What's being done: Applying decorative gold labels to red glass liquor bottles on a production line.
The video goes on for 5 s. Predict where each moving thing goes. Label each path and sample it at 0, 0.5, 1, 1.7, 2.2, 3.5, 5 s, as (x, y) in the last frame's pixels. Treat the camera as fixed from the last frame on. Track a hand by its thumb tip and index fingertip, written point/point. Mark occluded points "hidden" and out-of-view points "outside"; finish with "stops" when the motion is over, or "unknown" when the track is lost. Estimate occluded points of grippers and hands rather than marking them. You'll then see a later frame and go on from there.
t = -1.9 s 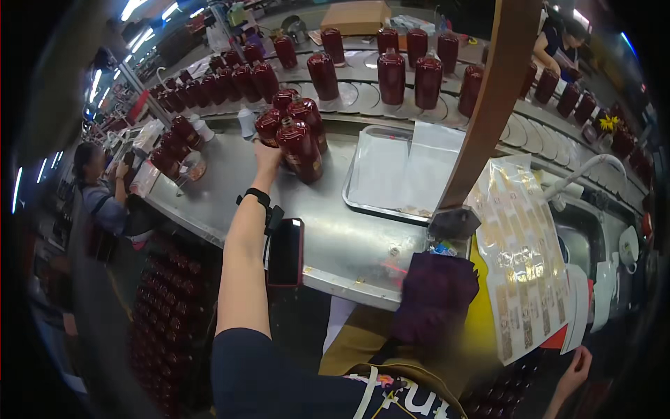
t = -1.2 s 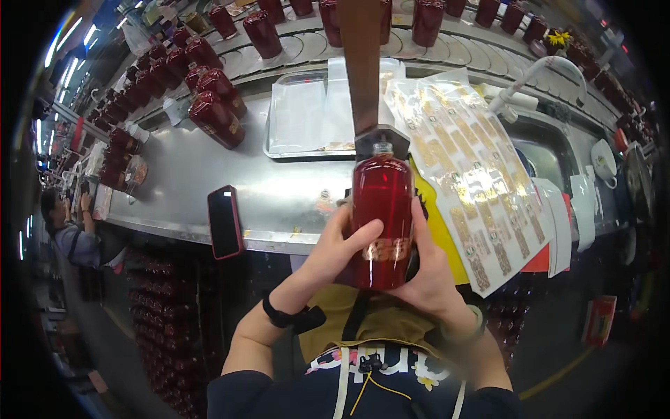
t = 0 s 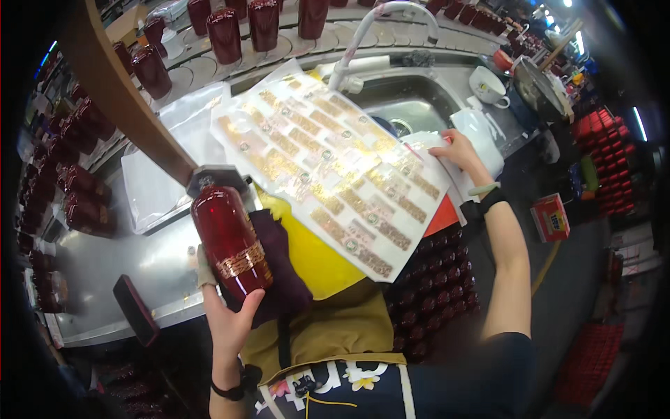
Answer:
thin gold label strip: hidden (450, 160) (392, 188) (262, 289) (266, 288) stops
small dark scraper: hidden hidden (429, 198) (304, 284) (307, 277) stops
left hand: (258, 292)/(204, 251) (258, 290)/(211, 252) (264, 281)/(210, 245) (269, 301)/(214, 256) (250, 291)/(216, 260) (253, 290)/(216, 260) (257, 293)/(223, 265)
right hand: (433, 146)/(442, 133) (446, 124)/(447, 133) (403, 196)/(402, 196) (275, 290)/(281, 286) (278, 283)/(287, 280) stops

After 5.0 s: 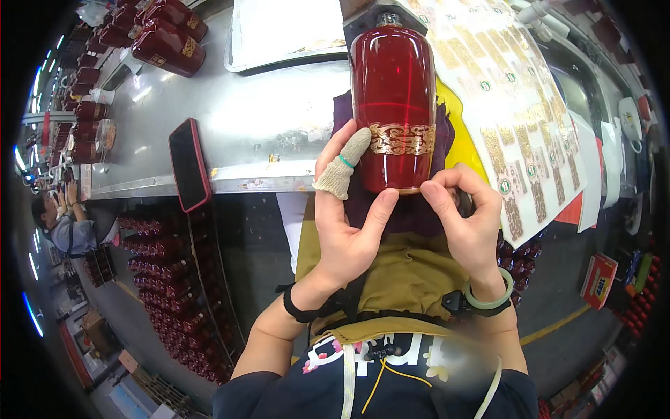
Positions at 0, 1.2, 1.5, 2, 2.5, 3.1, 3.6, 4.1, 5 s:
small dark scraper: (463, 201) (473, 196) (474, 195) (482, 192) (479, 191) (477, 193) (483, 190) (485, 202) hidden
left hand: (390, 191)/(364, 135) (387, 184)/(330, 127) (382, 190)/(377, 177) (364, 185)/(369, 179) (372, 188)/(378, 184) (372, 181)/(368, 171) (372, 188)/(382, 175) (383, 182)/(376, 172) (380, 182)/(369, 168)
right hand: (423, 187)/(431, 193) (438, 190)/(443, 188) (436, 191)/(443, 190) (445, 190)/(452, 189) (443, 188)/(450, 188) (437, 189)/(445, 186) (444, 186)/(454, 185) (444, 195)/(452, 194) unknown

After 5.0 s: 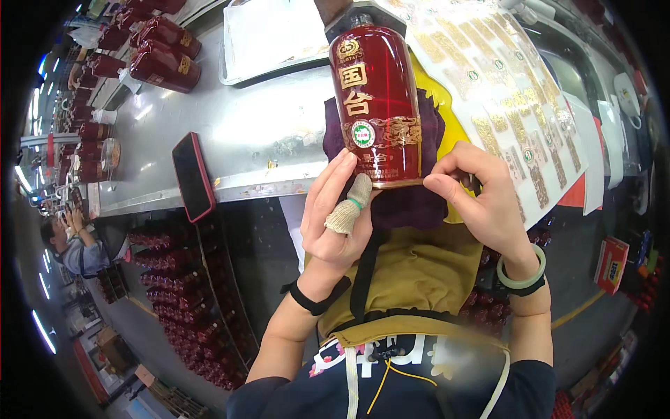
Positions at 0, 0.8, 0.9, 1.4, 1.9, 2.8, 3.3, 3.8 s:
thin gold label strip: (398, 183) (398, 183) (401, 183) (399, 183) (415, 178) (392, 182) (402, 183) (391, 184)
left hand: (374, 179)/(360, 166) (367, 181)/(358, 165) (361, 185)/(360, 176) (375, 178)/(364, 161) (390, 182)/(392, 175) (366, 179)/(362, 171) stops

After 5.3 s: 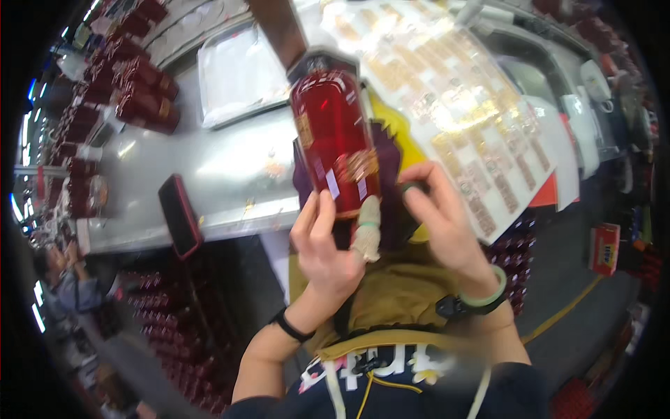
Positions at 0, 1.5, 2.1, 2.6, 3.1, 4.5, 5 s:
red glass bottle: (335, 141) (331, 142) (334, 136) (333, 142) (332, 142) (480, 391) (424, 384)
small dark scraper: (412, 191) (377, 205) (374, 210) (390, 199) hidden hidden hidden
left hand: (359, 219)/(334, 198) (329, 206)/(309, 171) (345, 212)/(339, 192) (321, 214)/(308, 195) (289, 116)/(301, 104) (515, 264)/(551, 242) (517, 146)/(530, 118)
right hand: (405, 194)/(399, 180) (380, 200)/(381, 194) (383, 199)/(383, 194) (397, 193)/(398, 190) (399, 180)/(392, 173) (480, 401)/(478, 401) (426, 391)/(420, 392)

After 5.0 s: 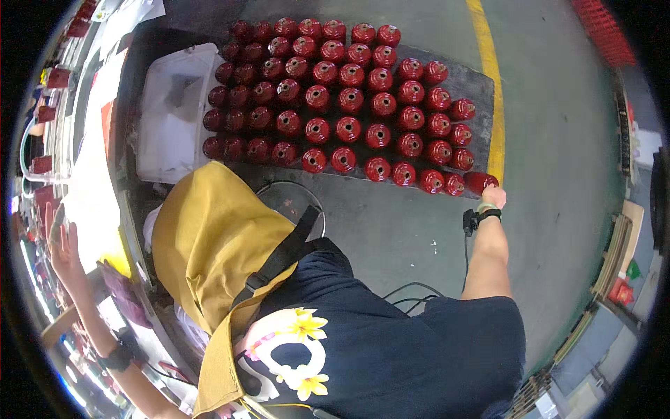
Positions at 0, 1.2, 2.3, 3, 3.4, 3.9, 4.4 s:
red glass bottle: hidden hidden (172, 402) (109, 316) (108, 299) (114, 290) (115, 295)
left hand: (66, 228)/(59, 210) (134, 382)/(131, 377) (163, 405)/(172, 412) (108, 328)/(109, 309) (105, 305)/(111, 294) (115, 306)/(113, 304) (135, 301)/(118, 312)
right hand: (491, 183)/(491, 191) (229, 23)/(226, 18) (98, 222)/(92, 225) (126, 330)/(92, 300) (126, 313)/(94, 284) (119, 272)/(95, 256) (125, 73)/(126, 66)

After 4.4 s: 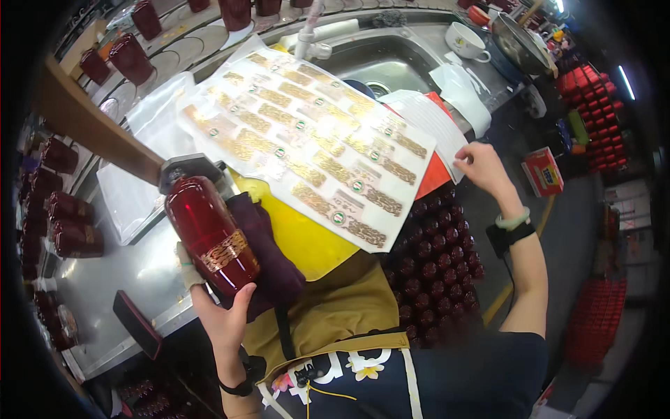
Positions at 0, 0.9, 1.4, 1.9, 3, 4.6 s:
thin gold label strip: hidden hidden hidden (415, 95) (246, 286) (255, 277)
white cover paper sheet: (437, 128) (453, 111) (465, 101) (463, 92) stops
right hand: (458, 163)/(461, 158) (486, 86)/(486, 86) (484, 98)/(489, 93) (420, 97)/(419, 96) (254, 280)/(260, 277) (264, 268)/(274, 264)

